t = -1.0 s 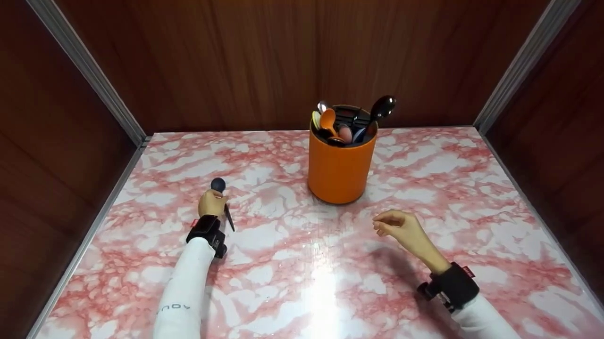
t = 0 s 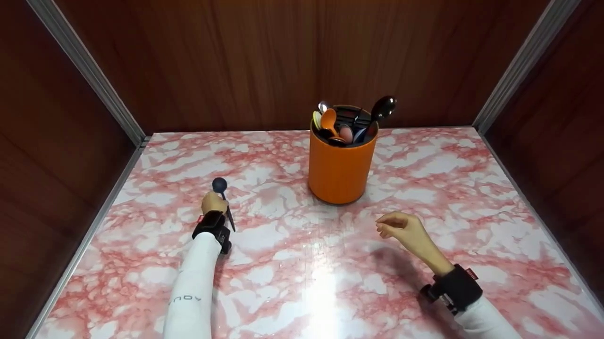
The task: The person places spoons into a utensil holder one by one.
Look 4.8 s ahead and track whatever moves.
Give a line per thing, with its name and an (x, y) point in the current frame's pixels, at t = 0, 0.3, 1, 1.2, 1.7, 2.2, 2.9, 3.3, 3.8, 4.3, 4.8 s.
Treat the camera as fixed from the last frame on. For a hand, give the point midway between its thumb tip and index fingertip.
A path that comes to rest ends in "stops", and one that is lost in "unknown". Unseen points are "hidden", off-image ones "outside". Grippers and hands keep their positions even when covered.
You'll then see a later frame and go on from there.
dark navy spoon: (226, 203) (227, 204) (234, 197) (242, 189) (265, 183) (279, 184) (304, 198) (317, 204) (328, 212) (329, 214) (332, 217)
left hand: (228, 199) (230, 199) (242, 193) (250, 187) (272, 180) (285, 183) (310, 197) (325, 203) (334, 211) (337, 218) (338, 219)
right hand: (383, 220) (383, 221) (382, 222) (382, 222) (380, 222) (379, 221) (371, 221) (362, 219) (346, 223) (342, 226) (341, 228)

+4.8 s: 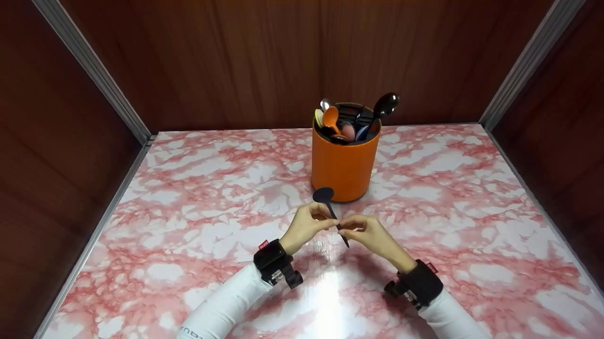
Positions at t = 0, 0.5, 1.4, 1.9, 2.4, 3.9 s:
dark navy spoon: (333, 215) (338, 211) (352, 173) (364, 144) (377, 108) (358, 134)
left hand: (339, 217) (335, 216) (321, 219) (319, 220) (318, 226) (318, 230)
right hand: (343, 226) (347, 222) (359, 186) (370, 159) (380, 125) (377, 126)

